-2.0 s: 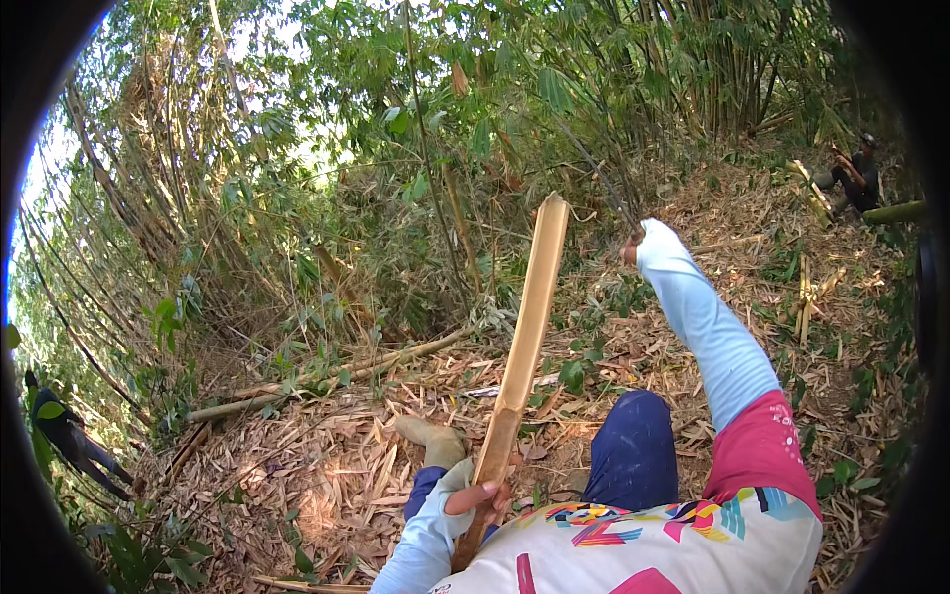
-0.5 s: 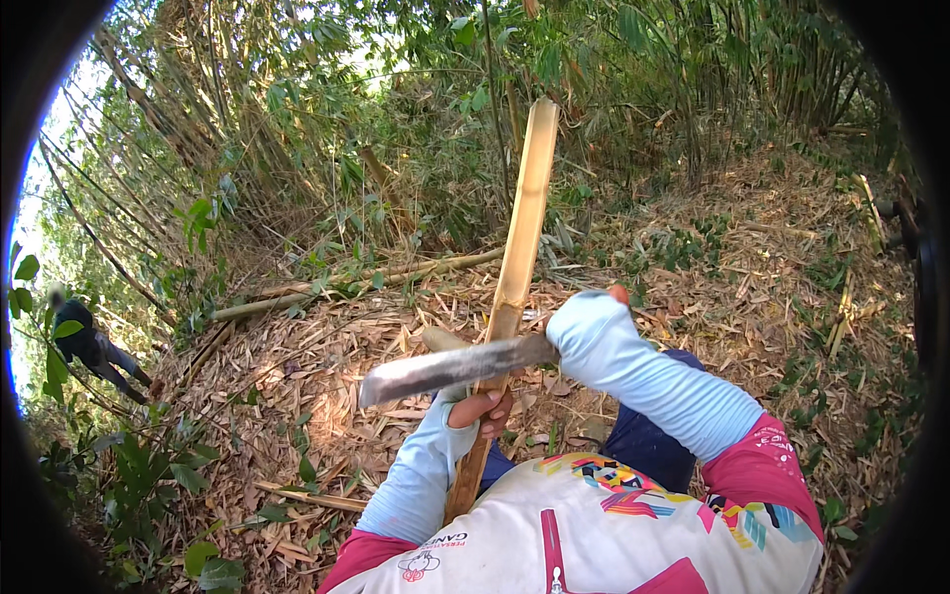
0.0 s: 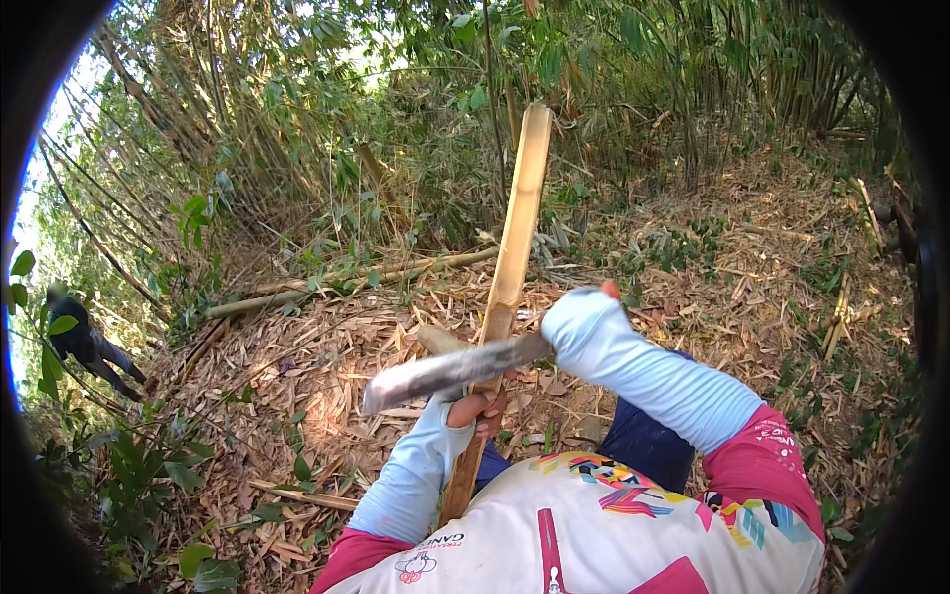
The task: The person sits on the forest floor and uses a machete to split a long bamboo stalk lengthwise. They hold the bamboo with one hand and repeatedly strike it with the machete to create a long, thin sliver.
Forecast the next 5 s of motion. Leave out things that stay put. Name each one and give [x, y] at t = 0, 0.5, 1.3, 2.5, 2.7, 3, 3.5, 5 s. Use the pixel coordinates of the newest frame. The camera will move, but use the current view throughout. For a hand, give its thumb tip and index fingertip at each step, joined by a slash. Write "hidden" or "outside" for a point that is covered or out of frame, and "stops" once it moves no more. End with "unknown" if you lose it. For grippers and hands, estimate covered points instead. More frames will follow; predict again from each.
split bamboo strip: [500, 316] [497, 315] [440, 307] [430, 360] [466, 347] [498, 341] [619, 289] [579, 276]
machete: [490, 361] [483, 355] [668, 221] [612, 256] [636, 244] [654, 236] [746, 183] [539, 331]
left hand: [492, 396]/[507, 373] [492, 404]/[508, 378] [448, 353]/[459, 320] [478, 318]/[484, 311] [504, 316]/[511, 311] [551, 338]/[552, 325] [509, 419]/[503, 373] [536, 423]/[532, 415]
right hand: [567, 338]/[570, 332] [573, 326]/[575, 325] [651, 265]/[658, 268] [572, 284]/[573, 289] [585, 267]/[591, 274] [612, 249]/[614, 256] [702, 187]/[692, 189] [620, 337]/[618, 326]

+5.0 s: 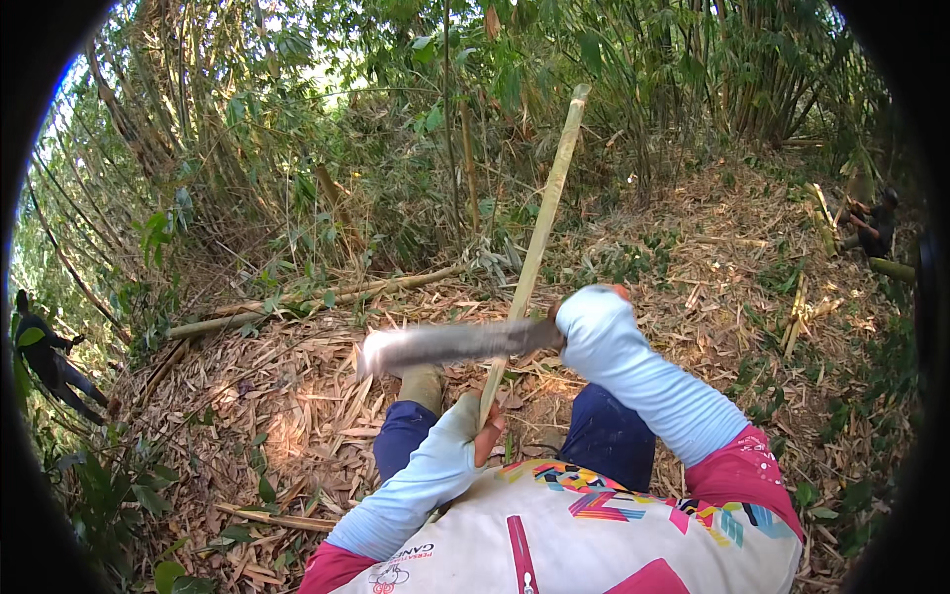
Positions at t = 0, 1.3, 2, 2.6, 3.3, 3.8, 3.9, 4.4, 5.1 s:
split bamboo strip: [525, 285] [510, 303] [471, 332] [478, 329] [489, 323] [500, 308] [506, 323] [534, 312] [547, 280]
machete: [490, 340] [615, 179] [499, 265] [452, 365] [477, 272] [477, 334] [510, 208] [572, 158] [630, 271]
left hand: [492, 427]/[488, 420] [473, 445]/[477, 428] [461, 410]/[471, 398] [468, 416]/[472, 409] [472, 426]/[471, 425] [473, 438]/[471, 440] [479, 442]/[476, 444] [485, 444]/[483, 442] [486, 431]/[487, 427]
right hand: [569, 341]/[567, 331] [628, 247]/[638, 243] [567, 314]/[571, 305] [538, 365]/[535, 350] [557, 325]/[557, 313] [575, 311]/[571, 308] [604, 261]/[598, 258] [634, 234]/[631, 235] [656, 322]/[660, 315]

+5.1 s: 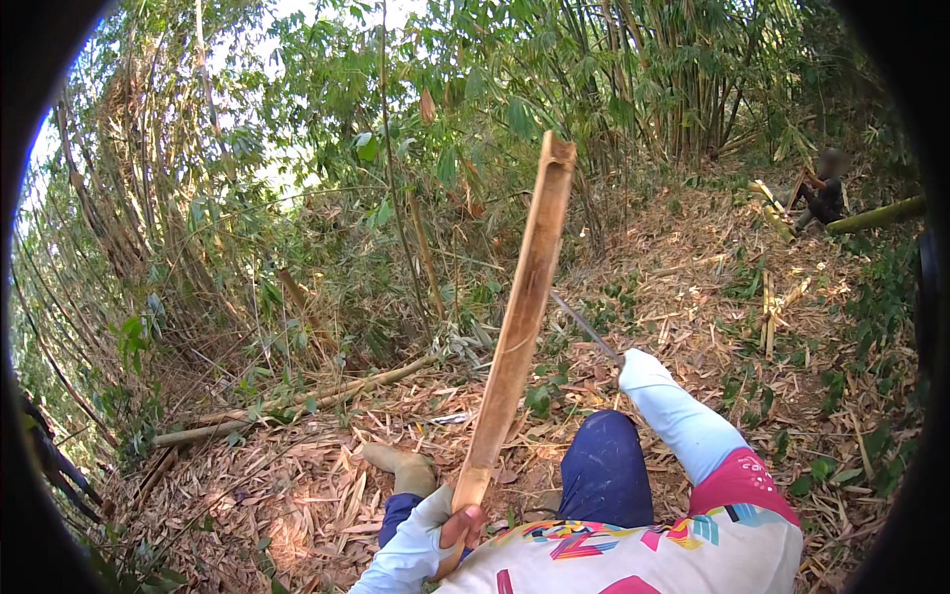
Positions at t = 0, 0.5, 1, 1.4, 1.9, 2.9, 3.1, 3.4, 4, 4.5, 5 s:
split bamboo strip: [509, 364] [496, 366] [479, 368] [459, 383] [433, 409] [441, 412] [444, 411] [451, 417] [455, 417] [477, 417] [477, 421]
machete: [591, 333] [624, 316] [608, 329] [605, 300] [517, 361] [422, 437] [430, 420] [440, 386] [441, 394] [479, 300] [484, 354]
left hand: [480, 508]/[481, 504] [479, 504]/[483, 495] [471, 500]/[475, 487] [458, 496]/[466, 481] [442, 495]/[451, 483] [459, 495]/[462, 487] [458, 494]/[460, 486] [464, 502]/[463, 491] [470, 509]/[466, 505] [471, 523]/[471, 525] [469, 535]/[468, 534]
right hand: [625, 372]/[628, 365] [635, 390]/[647, 375] [617, 390]/[625, 371] [600, 368]/[606, 350] [555, 414]/[560, 400] [510, 438]/[503, 431] [516, 422]/[513, 417] [525, 414]/[523, 401] [530, 377]/[524, 369] [561, 342]/[556, 338] [562, 325]/[557, 321]

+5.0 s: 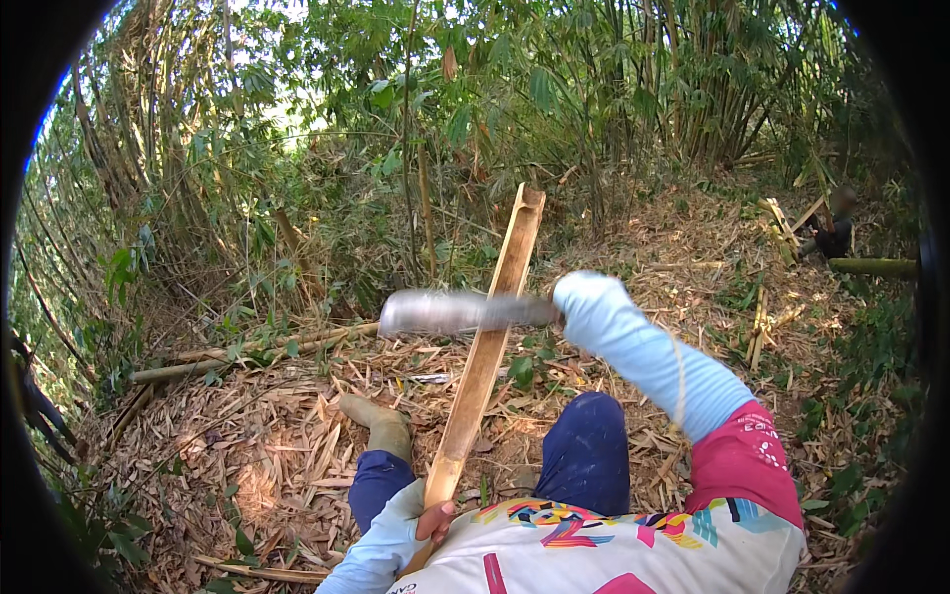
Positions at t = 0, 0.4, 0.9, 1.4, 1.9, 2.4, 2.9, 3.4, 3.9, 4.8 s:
split bamboo strip: [477, 382] [491, 363] [446, 362] [446, 359] [450, 358] [450, 356] [427, 365] [441, 364] [459, 372] [520, 367]
machete: [493, 312] [594, 257] [622, 295] [435, 391] [436, 395] [435, 376] [417, 455] [414, 396] [440, 306] [597, 153]
left hand: [451, 503]/[449, 501] [453, 500]/[456, 485] [467, 460]/[447, 419] [466, 463]/[440, 408] [464, 471]/[442, 410] [467, 473]/[444, 415] [460, 465]/[439, 424] [469, 472]/[443, 417] [479, 481]/[457, 434] [494, 498]/[482, 449]
right hand: [579, 296]/[574, 290] [605, 319]/[616, 312] [603, 348]/[617, 340] [523, 400]/[518, 391] [521, 387]/[514, 379] [521, 367]/[512, 358] [500, 430]/[496, 420] [503, 405]/[503, 398] [544, 371]/[544, 355] [630, 218]/[634, 217]

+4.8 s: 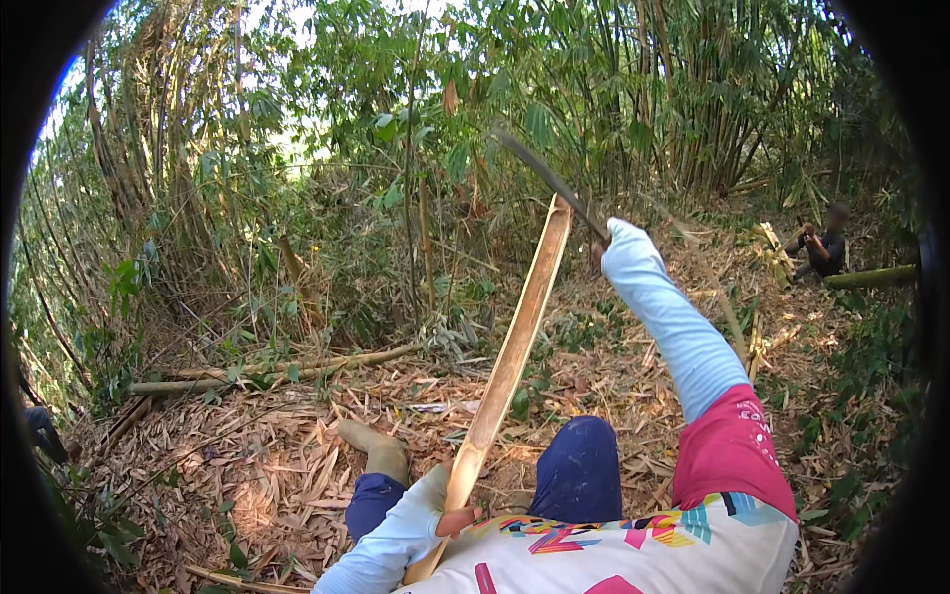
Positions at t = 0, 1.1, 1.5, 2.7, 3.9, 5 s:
split bamboo strip: [499, 391] [462, 392] [453, 389] stops
machete: [564, 193] [438, 440] [431, 439] [445, 397] [549, 299] [436, 416]
left hand: [480, 512]/[466, 469] [459, 489]/[464, 462] [458, 484]/[455, 454] [450, 507]/[437, 466] [464, 500]/[442, 465] [461, 486]/[442, 450]
right hand: [596, 251]/[600, 249] [518, 437]/[514, 434] [511, 438]/[507, 434] [529, 414]/[528, 398] [568, 354]/[575, 352] [515, 426]/[511, 417]

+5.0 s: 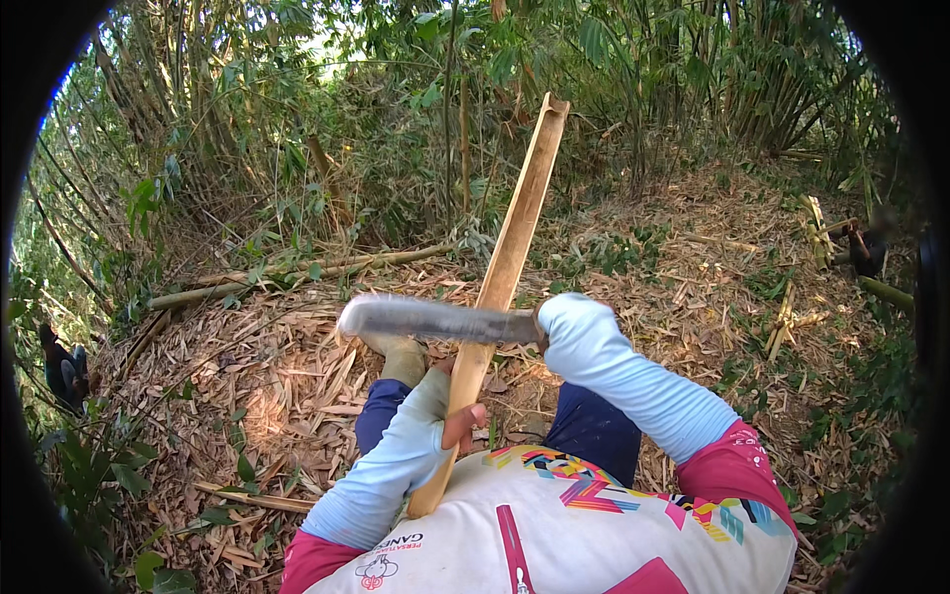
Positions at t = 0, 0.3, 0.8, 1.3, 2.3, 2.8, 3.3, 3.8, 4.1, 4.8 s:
split bamboo strip: [493, 304] [489, 304] [495, 306] [503, 301] [500, 321] [512, 316] [522, 334] [526, 339] [532, 346] [529, 348]
machete: [468, 324] [466, 334] [501, 256] [494, 281] [516, 294] [566, 185] [593, 195] [591, 214] [610, 202] [627, 200]
left hand: [487, 410]/[469, 365] [482, 412]/[461, 364] [481, 415]/[468, 367] [488, 417]/[477, 368] [461, 444]/[455, 403] [462, 447]/[458, 409] [461, 459]/[461, 419] [456, 464]/[456, 420] [461, 470]/[461, 426] [459, 472]/[459, 433]
right hand: [553, 347]/[550, 336] [555, 348]/[549, 337] [568, 314]/[566, 307] [585, 315]/[581, 311] [602, 295]/[595, 288] [643, 256]/[638, 250] [660, 258]/[652, 250] [659, 254]/[656, 248] [660, 268]/[657, 259] [677, 262]/[675, 255]

